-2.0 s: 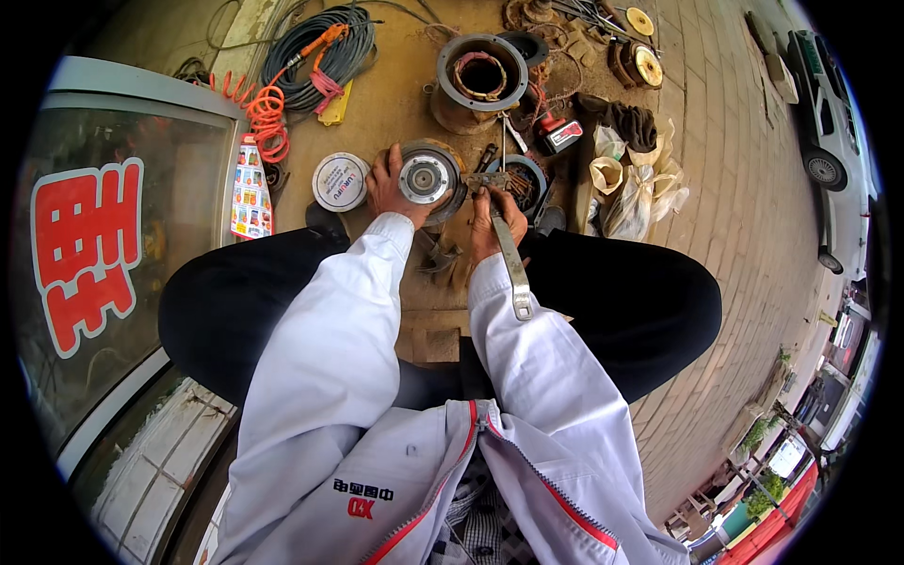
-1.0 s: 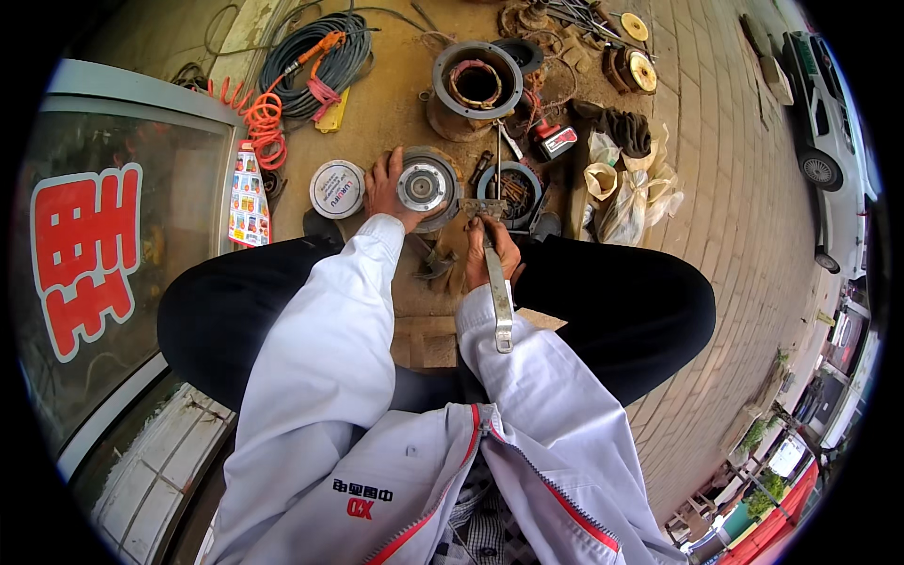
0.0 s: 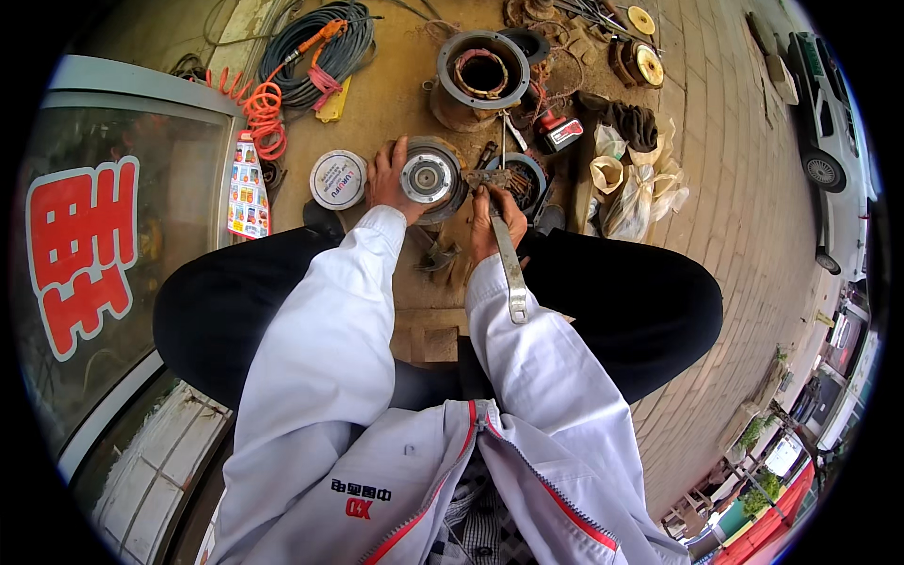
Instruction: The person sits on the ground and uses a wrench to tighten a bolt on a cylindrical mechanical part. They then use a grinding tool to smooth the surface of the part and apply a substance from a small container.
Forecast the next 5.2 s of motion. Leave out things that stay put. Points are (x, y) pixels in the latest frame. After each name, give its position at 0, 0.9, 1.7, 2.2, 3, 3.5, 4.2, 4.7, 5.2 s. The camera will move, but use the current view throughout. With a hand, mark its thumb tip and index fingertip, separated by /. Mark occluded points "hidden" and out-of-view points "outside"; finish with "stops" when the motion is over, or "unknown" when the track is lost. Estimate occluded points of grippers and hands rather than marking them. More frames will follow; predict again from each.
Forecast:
flat metal scraper: (506, 244) (499, 270) (500, 252) (501, 261) (499, 265) (498, 270) (494, 266) (495, 277) (496, 268)
right hand: (481, 191)/(485, 189) (481, 214)/(486, 209) (480, 201)/(485, 196) (475, 212)/(480, 209) (479, 210)/(484, 206) (479, 216)/(485, 210) stops

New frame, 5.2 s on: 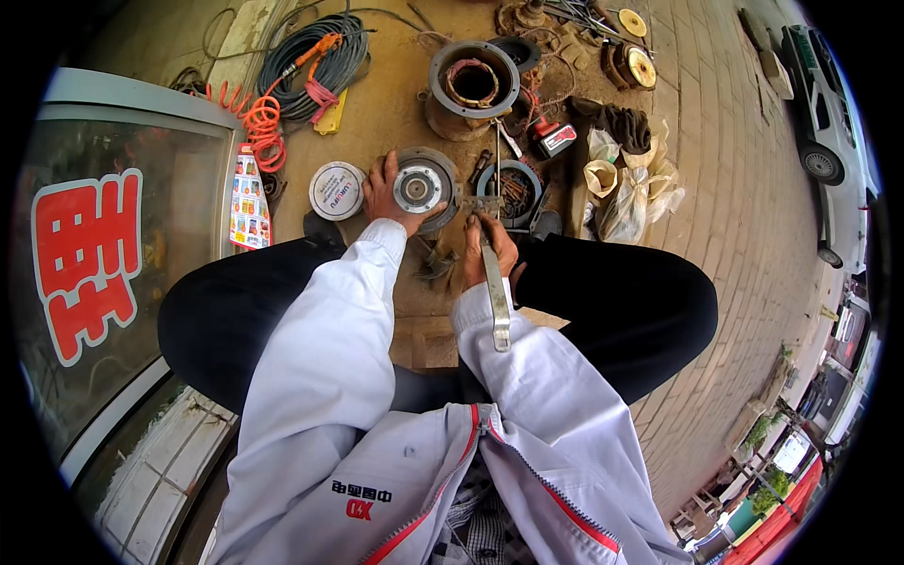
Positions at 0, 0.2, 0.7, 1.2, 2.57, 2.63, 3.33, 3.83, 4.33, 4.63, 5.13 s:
flat metal scraper: (493, 271) (498, 254) (496, 267) (492, 277) (498, 268) (499, 265) (499, 251) (502, 246) (500, 264) (495, 269) (495, 271)
left hand: (438, 207)/(388, 151) (440, 206)/(388, 149) (438, 206)/(386, 150) (438, 209)/(400, 144) (438, 206)/(400, 140) (439, 207)/(400, 141) (439, 209)/(400, 143) (439, 208)/(401, 141) (438, 210)/(400, 144) (428, 217)/(409, 143) (437, 205)/(391, 149)
right hand: (473, 221)/(479, 215) (473, 203)/(479, 198) (473, 213)/(479, 208) (473, 221)/(480, 214) (477, 212)/(482, 206) (477, 210)/(482, 205) (476, 205)/(482, 199) (477, 202)/(482, 197) (478, 209)/(482, 205) stops

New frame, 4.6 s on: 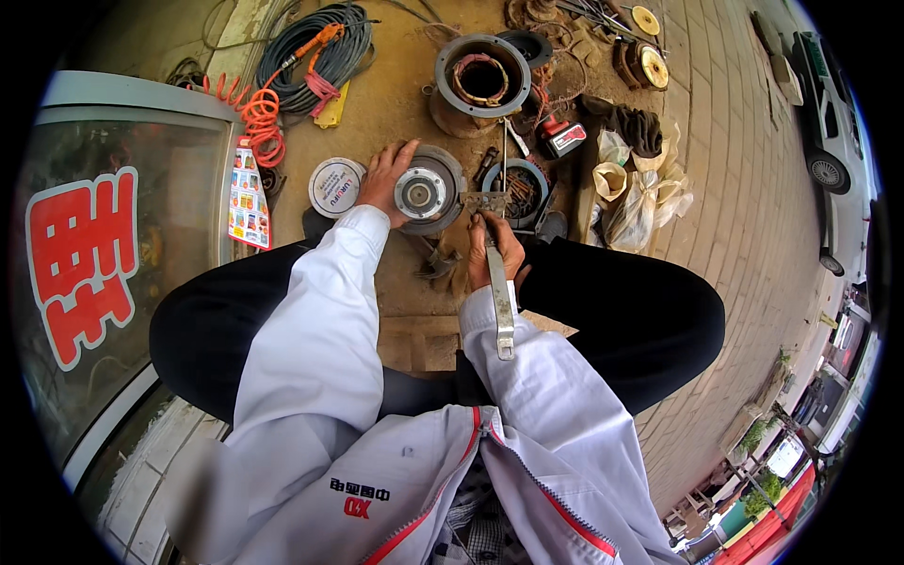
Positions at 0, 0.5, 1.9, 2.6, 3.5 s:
flat metal scraper: (499, 274) (498, 276) (448, 258) stops
small grinder with red disc: hidden hidden hidden (571, 168) (483, 182)
left hand: (431, 216)/(411, 139) (439, 204)/(392, 145) (237, 166)/(225, 84) (253, 163)/(236, 85) (233, 193)/(207, 130)
right hand: (477, 216)/(483, 212) (477, 212)/(483, 207) (544, 200)/(552, 206) (552, 180)/(556, 190) (481, 216)/(492, 186)

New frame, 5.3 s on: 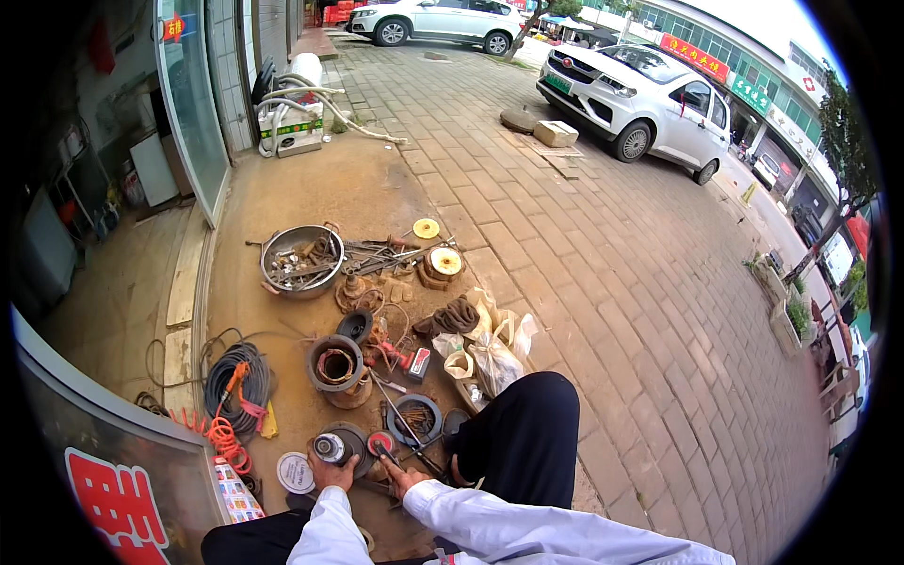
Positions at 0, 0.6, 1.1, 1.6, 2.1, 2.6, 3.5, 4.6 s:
small grinder with red disc: (384, 451) (380, 442) (375, 438) (382, 440) (376, 433) (378, 442) (375, 433) (387, 444)
right hand: (390, 475)/(376, 454) (384, 465)/(374, 444) (385, 467)/(373, 441) (388, 464)/(377, 441) (382, 459)/(371, 437) (385, 469)/(373, 445) (381, 461)/(371, 437) (401, 475)/(386, 450)

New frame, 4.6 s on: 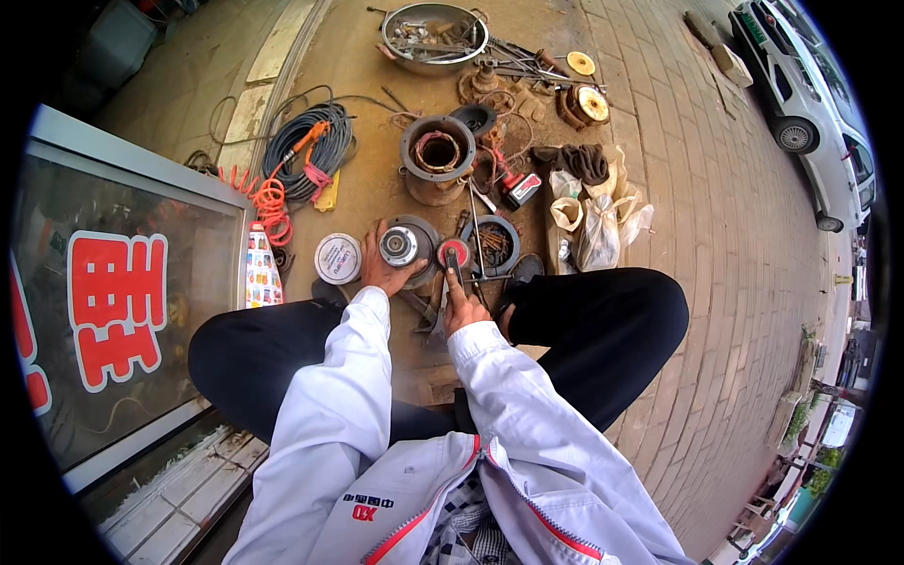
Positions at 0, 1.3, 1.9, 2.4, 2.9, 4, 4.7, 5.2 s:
small grinder with red disc: (453, 264) (453, 266) (452, 234) (453, 268) (452, 249) (452, 244) (453, 259) (453, 253)
right hand: (450, 304)/(449, 270) (451, 307)/(449, 273) (455, 270)/(451, 238) (457, 304)/(451, 272) (454, 289)/(451, 255) (458, 284)/(451, 252) (456, 301)/(451, 268) (454, 293)/(450, 259)

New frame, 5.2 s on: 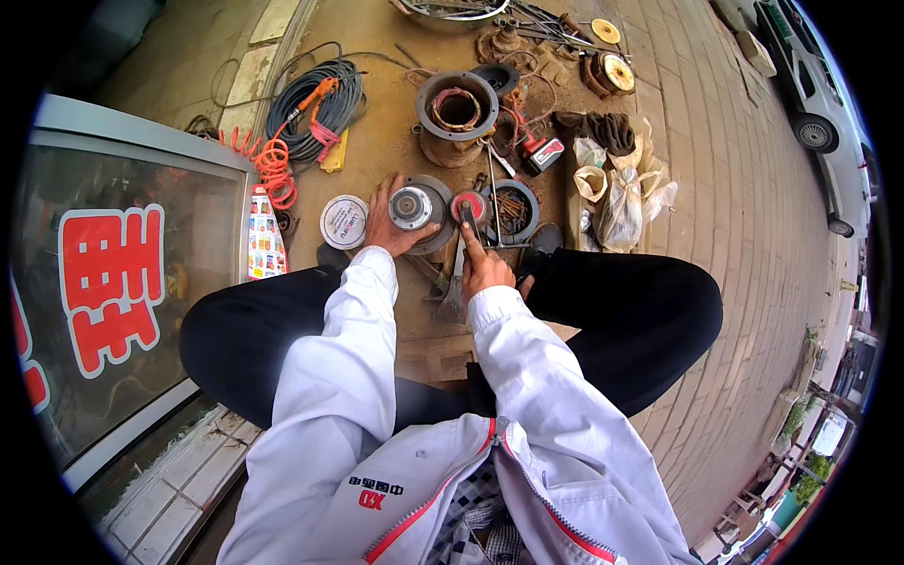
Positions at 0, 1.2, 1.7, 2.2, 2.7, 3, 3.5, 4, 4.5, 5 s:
metal motor rotor with bearing and round flange: (415, 210) (414, 215) (409, 221) (410, 223) (410, 231) (417, 217) (407, 219) stops
small grinder with red disc: (469, 218) (504, 194) (458, 254) (477, 263) stops
dark brown rag: (607, 131) (607, 131) (607, 131) (605, 124) (601, 106) (616, 91) (505, 220) (356, 198) (393, 195) (466, 231)
left hand: (433, 227)/(399, 174) (434, 231)/(390, 183) (429, 237)/(391, 185) (428, 239)/(388, 189) (432, 245)/(389, 195) (435, 239)/(395, 186) (220, 136)/(194, 77) (238, 176)/(212, 121) stops
right hand: (468, 261)/(466, 224) (501, 215)/(505, 192) (459, 275)/(468, 267) (592, 155)/(603, 150) (632, 111)/(637, 120) (673, 88)/(670, 96) (507, 150)/(502, 137) (397, 200)/(388, 190) (422, 188)/(425, 171) (466, 214)/(472, 204)

